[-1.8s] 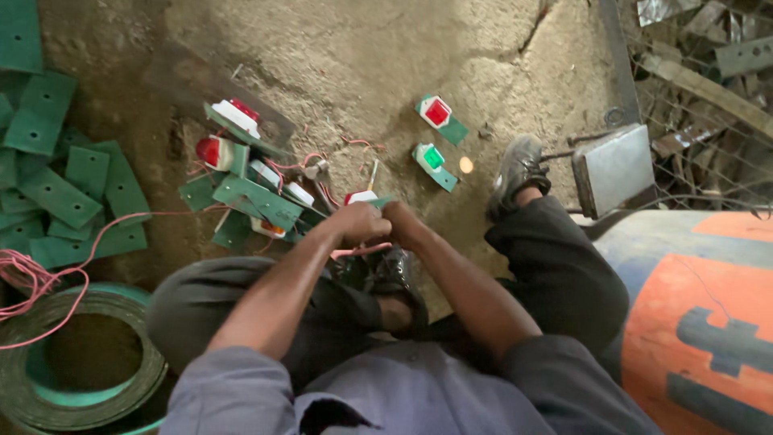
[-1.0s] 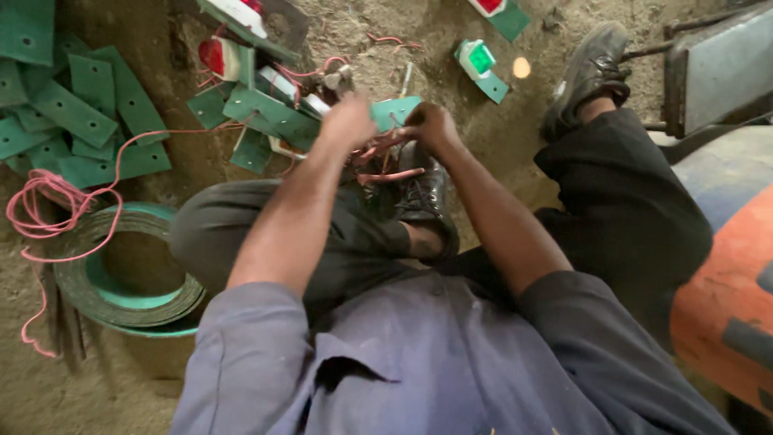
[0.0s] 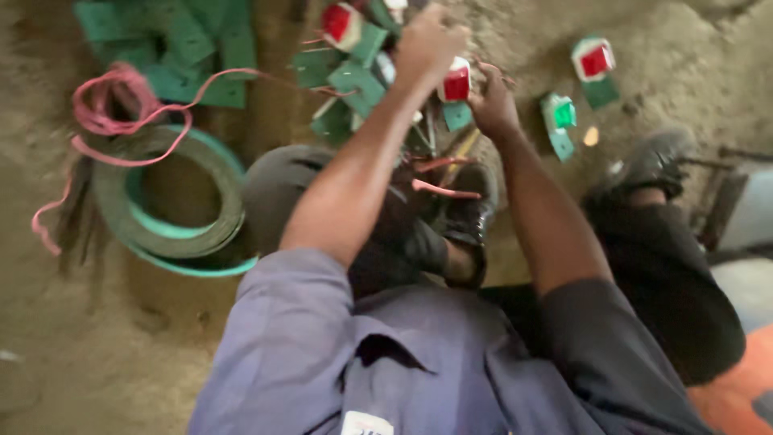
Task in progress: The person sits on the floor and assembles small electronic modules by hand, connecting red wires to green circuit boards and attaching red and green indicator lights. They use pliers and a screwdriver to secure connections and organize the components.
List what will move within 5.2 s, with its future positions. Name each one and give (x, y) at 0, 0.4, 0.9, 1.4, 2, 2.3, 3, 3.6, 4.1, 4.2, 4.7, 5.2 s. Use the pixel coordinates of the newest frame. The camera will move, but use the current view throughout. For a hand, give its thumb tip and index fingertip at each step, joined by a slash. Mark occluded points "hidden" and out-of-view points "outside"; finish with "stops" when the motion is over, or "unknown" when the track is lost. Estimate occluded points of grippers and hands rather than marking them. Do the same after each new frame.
red indicator light on green plate: (455, 89) (459, 66) (473, 78) (475, 72) stops
bundle of pink wire: (117, 103) (117, 103) (117, 103) (117, 103) (117, 103) (117, 103) (207, 126) (262, 152) (234, 216) (226, 211) (222, 196) (207, 192)
pink-handled pliers: (435, 176) (435, 176) (435, 176) (435, 176) (435, 176) (435, 176) (435, 176) (435, 176) (435, 176) (435, 176) (414, 166) (411, 163)
left hand: (463, 27)/(452, 17) (499, 96)/(478, 85) (474, 63)/(461, 49) (454, 106)/(462, 74) (308, 6)/outside (269, 66)/(255, 26) (215, 105)/(205, 100) (229, 154)/(214, 145) (296, 156)/(278, 127) (421, 141)/(409, 111) (472, 49)/(470, 46) (460, 20)/(462, 28)
right hand: (464, 91)/(473, 60) (455, 126)/(468, 100) (502, 135)/(510, 124) (491, 90)/(506, 69) (471, 93)/(493, 67) (489, 125)/(501, 110) (489, 142)/(492, 131) (473, 122)/(454, 121) (438, 130)/(434, 135) (427, 134)/(424, 133) (411, 181)/(430, 156) (426, 174)/(437, 164)

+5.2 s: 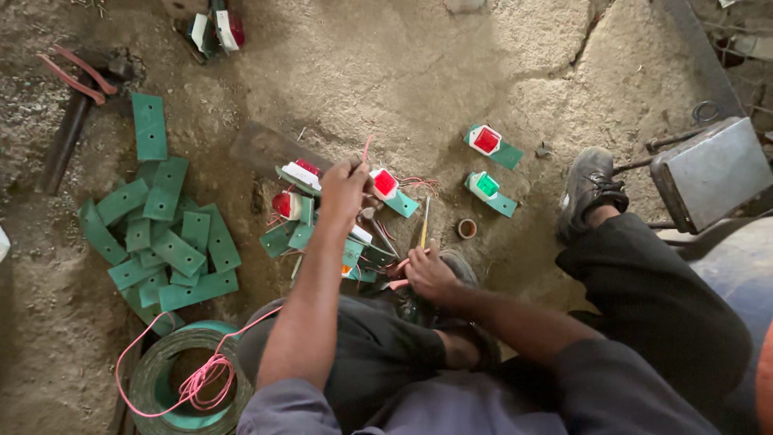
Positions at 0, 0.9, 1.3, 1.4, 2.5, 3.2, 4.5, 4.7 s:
pink-handled pliers: (399, 273) (433, 230) (422, 220) (423, 220) (419, 229) (424, 257) (435, 272) (435, 272)
short piece of pink wire: hidden hidden hidden hidden hidden (394, 184) (361, 246) (353, 263)
left hand: (366, 166)/(371, 169) (388, 189)/(390, 187) (399, 203)/(398, 201) (400, 203)/(397, 202) (422, 212)/(406, 214) (402, 182)/(408, 191) (416, 228)/(416, 225) (420, 231)/(415, 233)
right hand: (408, 280)/(415, 266) (442, 282)/(422, 258) (433, 264)/(437, 246) (434, 261)/(438, 243) (417, 264)/(407, 252) (441, 280)/(440, 255) (444, 227)/(441, 220) (455, 235)/(434, 209)

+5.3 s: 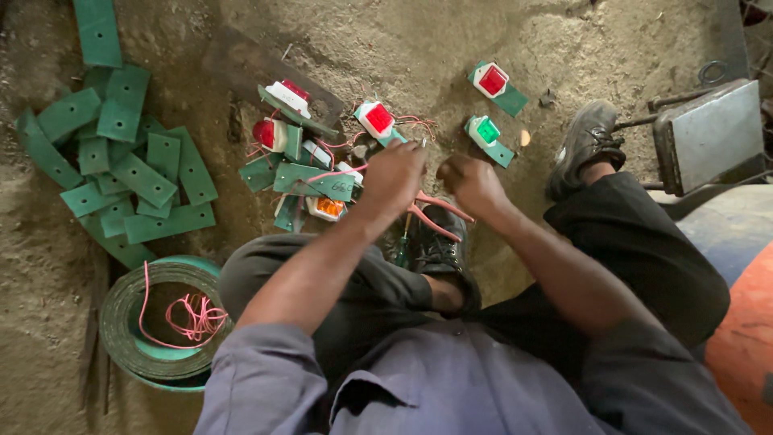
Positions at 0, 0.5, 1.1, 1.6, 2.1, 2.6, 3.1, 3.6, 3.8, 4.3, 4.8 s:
short piece of pink wire: (353, 172) (333, 196) (345, 185) (392, 172) (440, 159) (449, 162) (449, 165) (452, 169) (452, 163) (449, 161) (437, 162)
left hand: (416, 168)/(417, 165) (420, 176)/(418, 170) (419, 162)/(425, 156) (430, 162)/(429, 162) (432, 162)/(443, 151) (451, 177)/(453, 148) (431, 172)/(455, 159) (445, 174)/(449, 166) (449, 165)/(450, 163) (443, 157)/(443, 158) (432, 160)/(431, 154)
right hand: (443, 177)/(443, 173) (448, 178)/(444, 155) (451, 143)/(451, 164) (450, 163)/(459, 164) (464, 149)/(449, 160) (467, 158)/(452, 157) (461, 167)/(445, 162) (457, 178)/(449, 172) (457, 167)/(455, 164) (452, 162)/(451, 159) (446, 169)/(438, 159)

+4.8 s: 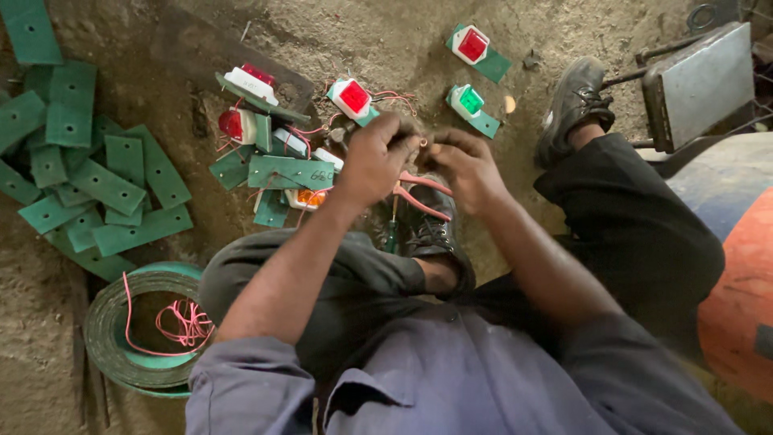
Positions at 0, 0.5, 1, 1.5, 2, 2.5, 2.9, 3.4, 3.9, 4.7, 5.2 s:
pink-handled pliers: (417, 192) (417, 192) (417, 192) (417, 192) (417, 192) (417, 192) (408, 183) (428, 169) (421, 156) stops
short piece of pink wire: (423, 143) (422, 137) (421, 132) (427, 146) (427, 145) (415, 114) (397, 70) (401, 76) (411, 104) (429, 107) (413, 104)
left hand: (417, 141)/(415, 136) (413, 141)/(416, 137) (407, 149)/(414, 128) (410, 152)/(426, 137) (412, 155)/(417, 149) (387, 139)/(385, 136) (378, 112)/(381, 111) (378, 115)/(379, 117) (388, 131)/(380, 132) (395, 123)/(395, 116) (395, 117)/(413, 96)
right hand: (433, 149)/(424, 139) (427, 148)/(427, 136) (430, 142)/(427, 133) (435, 144)/(430, 149) (439, 147)/(439, 143) (444, 130)/(446, 122) (422, 200)/(424, 181) (441, 214)/(431, 209) (431, 197)/(415, 169) (409, 179)/(416, 153) (416, 189)/(409, 181)

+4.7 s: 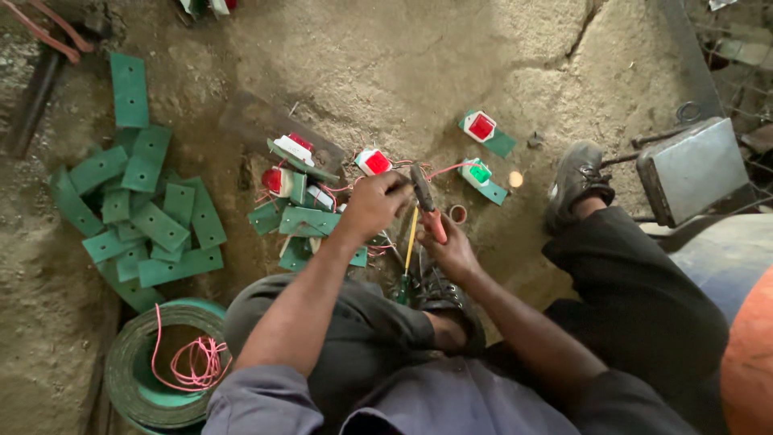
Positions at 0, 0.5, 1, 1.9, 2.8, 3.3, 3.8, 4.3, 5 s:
green indicator light on green plate: (481, 179) (481, 179) (481, 179) (481, 179) (481, 179) (481, 179) (481, 179) (491, 156) (403, 206)
pink-handled pliers: (428, 207) (427, 205) (422, 237) (443, 199) (430, 196) (422, 216) (414, 258) stops
short piece of pink wire: (437, 173) (422, 168) (417, 168) (409, 167) (409, 184) (406, 162) (386, 163) (379, 140) (364, 176)
left hand: (407, 185)/(407, 179) (406, 178)/(423, 162) (407, 195)/(418, 196) (415, 177)/(415, 172) (410, 183)/(408, 189) (397, 180)/(399, 177) (387, 168)/(383, 167) (381, 139)/(374, 139) (384, 194)/(376, 192)
right hand: (418, 235)/(426, 213) (423, 244)/(417, 236) (422, 275)/(418, 266) (454, 242)/(451, 207) (448, 225)/(441, 207) (433, 256)/(423, 236) (447, 218)/(454, 208) (500, 181)/(501, 169) (421, 196)/(416, 189)

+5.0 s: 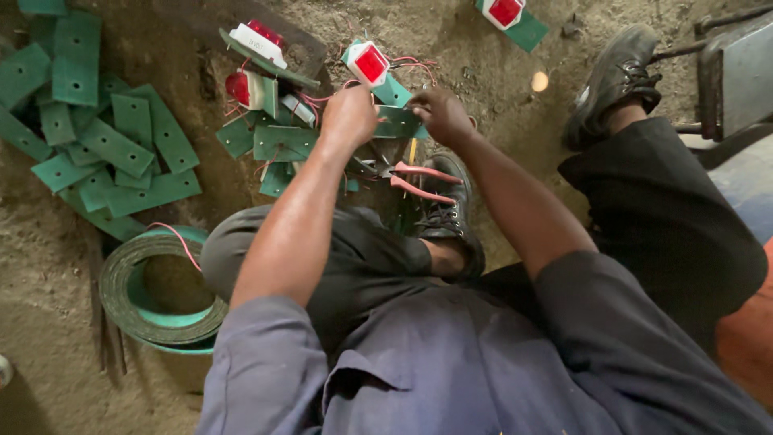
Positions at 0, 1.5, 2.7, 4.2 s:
short piece of pink wire: (350, 85) (409, 147) (408, 144) (403, 139)
left hand: (374, 107)/(365, 104) (401, 134)/(396, 137) (405, 146)/(409, 135) (401, 133)/(407, 131)
right hand: (418, 108)/(413, 99) (412, 147)/(406, 150) (412, 146)/(411, 141) (407, 134)/(404, 139)

